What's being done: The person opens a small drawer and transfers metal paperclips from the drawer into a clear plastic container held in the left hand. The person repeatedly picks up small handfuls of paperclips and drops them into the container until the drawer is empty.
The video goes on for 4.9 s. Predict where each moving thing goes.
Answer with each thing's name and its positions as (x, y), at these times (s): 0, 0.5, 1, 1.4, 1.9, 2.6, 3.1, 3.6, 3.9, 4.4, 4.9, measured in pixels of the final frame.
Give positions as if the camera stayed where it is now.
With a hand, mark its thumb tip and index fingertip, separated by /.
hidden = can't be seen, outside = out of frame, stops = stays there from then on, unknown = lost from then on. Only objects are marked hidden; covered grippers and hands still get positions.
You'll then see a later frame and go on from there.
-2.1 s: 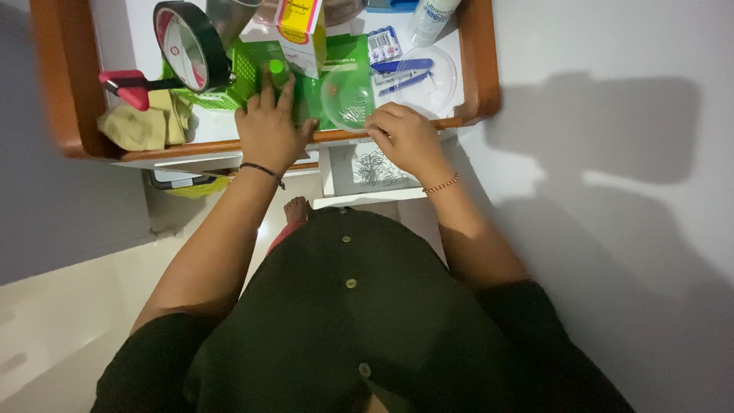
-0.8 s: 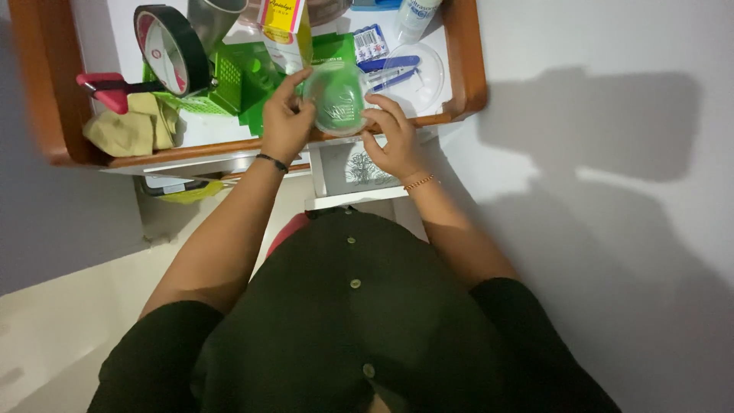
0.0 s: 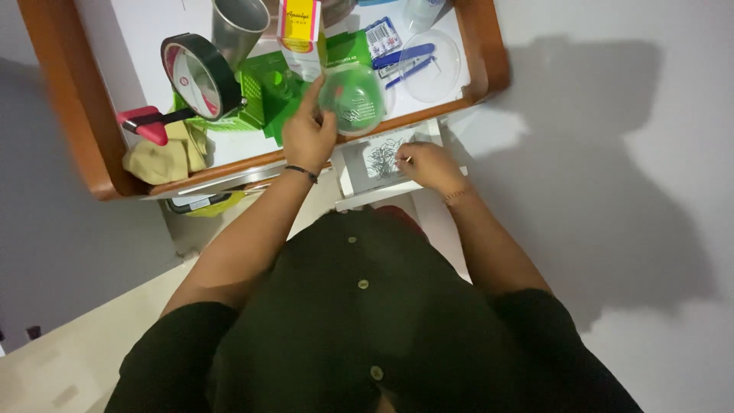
small bunch of metal paperclips: hidden hidden hidden hidden (400, 158) (361, 106) hidden hidden hidden hidden hidden
right hand: (398, 161)/(398, 163) (391, 156)/(387, 153) (389, 154)/(385, 153) (385, 161)/(389, 160) (403, 155)/(394, 153) (367, 110)/(361, 102) (408, 151)/(407, 156) (378, 170)/(382, 160) (384, 169)/(382, 165) (388, 149)/(389, 160) (382, 155)/(396, 164)

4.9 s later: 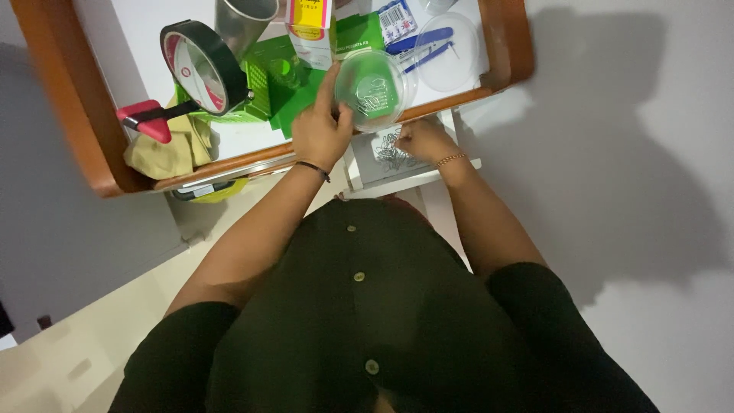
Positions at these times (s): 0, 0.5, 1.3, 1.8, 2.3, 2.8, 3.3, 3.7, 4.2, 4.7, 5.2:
small bunch of metal paperclips: (398, 146) (415, 154) (431, 141) (432, 139) (382, 102) hidden hidden hidden hidden hidden hidden
left hand: (342, 107)/(335, 66) (344, 106)/(336, 66) (345, 106)/(336, 66) (344, 107)/(337, 65) (346, 108)/(337, 65) (347, 106)/(338, 98) stops
right hand: (393, 144)/(407, 154) (411, 144)/(406, 148) (424, 140)/(425, 142) (435, 129)/(438, 133) (385, 102)/(388, 97) (417, 106)/(419, 100) (407, 160)/(400, 154) (397, 156)/(392, 156) (397, 156)/(400, 160) (406, 153)/(403, 157) (414, 150)/(408, 153)

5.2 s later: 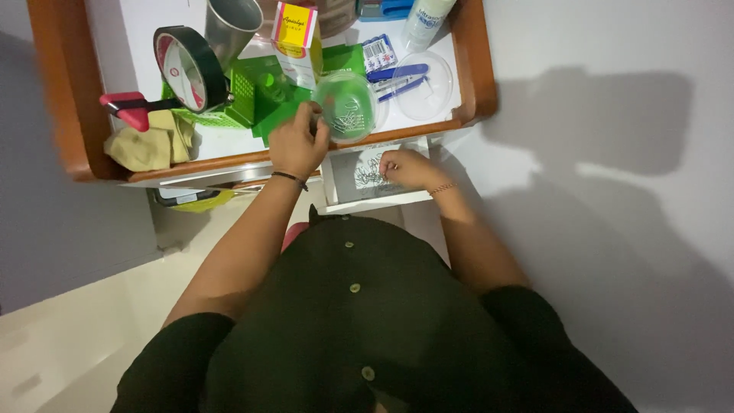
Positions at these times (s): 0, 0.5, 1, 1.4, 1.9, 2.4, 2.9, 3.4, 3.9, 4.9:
clear round plastic container: (344, 107) (345, 107) (346, 107) (344, 105) (345, 106) (344, 107) (338, 106) (327, 122) (325, 132) (347, 113)
small bunch of metal paperclips: (387, 173) (395, 167) (398, 168) (398, 161) (387, 139) (350, 114) hidden hidden hidden hidden
left hand: (321, 122)/(317, 114) (321, 122)/(316, 113) (321, 121)/(316, 113) (320, 119)/(316, 111) (322, 121)/(319, 107) (324, 119)/(313, 90) (304, 117)/(305, 90) (291, 135)/(290, 109) (288, 144)/(288, 119) (313, 121)/(314, 95)
right hand: (389, 172)/(383, 174) (401, 167)/(390, 162) (400, 167)/(391, 167) (403, 156)/(393, 154) (394, 136)/(382, 131) (357, 115)/(352, 111) (393, 143)/(394, 146) (388, 174)/(384, 167) (376, 180)/(378, 178) (388, 179)/(385, 179)

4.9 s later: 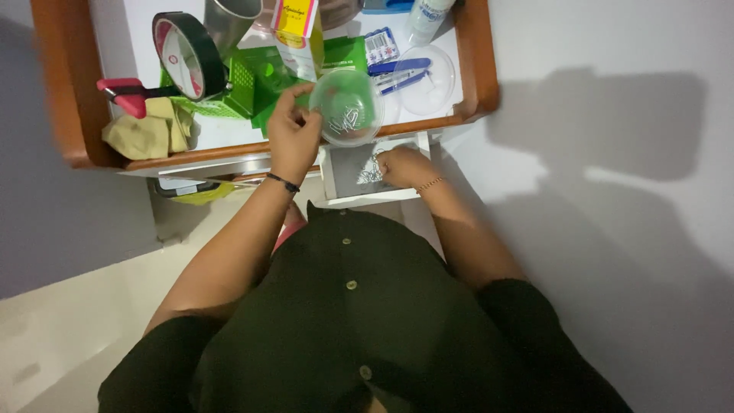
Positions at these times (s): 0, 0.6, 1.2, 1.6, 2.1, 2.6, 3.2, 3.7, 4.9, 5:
small bunch of metal paperclips: hidden (403, 168) (360, 115) hidden hidden hidden hidden hidden hidden hidden
right hand: (387, 176)/(384, 176) (405, 173)/(401, 175) (365, 117)/(363, 114) (385, 117)/(382, 116) (402, 177)/(399, 177) (375, 187)/(374, 187) (396, 162)/(392, 165) (378, 152)/(388, 166) (390, 158)/(392, 169) (389, 158)/(391, 166)

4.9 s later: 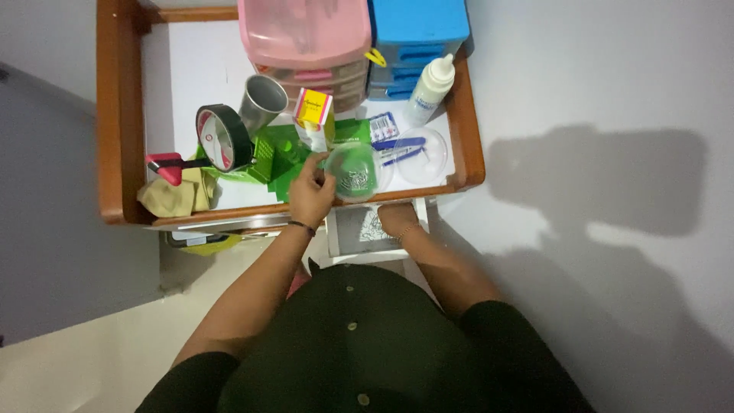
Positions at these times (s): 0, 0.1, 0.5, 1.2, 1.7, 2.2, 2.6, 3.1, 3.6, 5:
small bunch of metal paperclips: hidden hidden hidden (389, 223) (384, 183) (368, 174) hidden hidden hidden hidden
right hand: (391, 218)/(392, 228) (390, 217)/(392, 225) (391, 220)/(392, 224) (392, 224)/(390, 228) (387, 184)/(381, 176) (373, 182)/(369, 172) (403, 230)/(401, 225) (382, 227)/(380, 217) (379, 214)/(383, 211) (387, 228)/(386, 226)

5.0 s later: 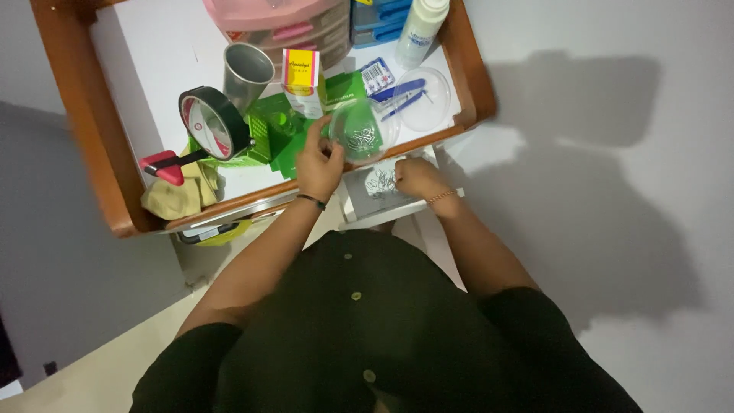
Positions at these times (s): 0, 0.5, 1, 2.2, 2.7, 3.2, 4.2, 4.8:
small bunch of metal paperclips: (398, 179) (407, 148) (371, 133) hidden hidden hidden hidden hidden
small bunch of metal paperclips: hidden hidden hidden hidden hidden hidden (410, 168) (374, 134)
right hand: (401, 184)/(400, 182) (404, 155)/(403, 150) (377, 140)/(377, 137) (395, 184)/(392, 170) (397, 185)/(397, 184) (399, 179)/(403, 188) (412, 166)/(410, 170) (381, 140)/(374, 134)

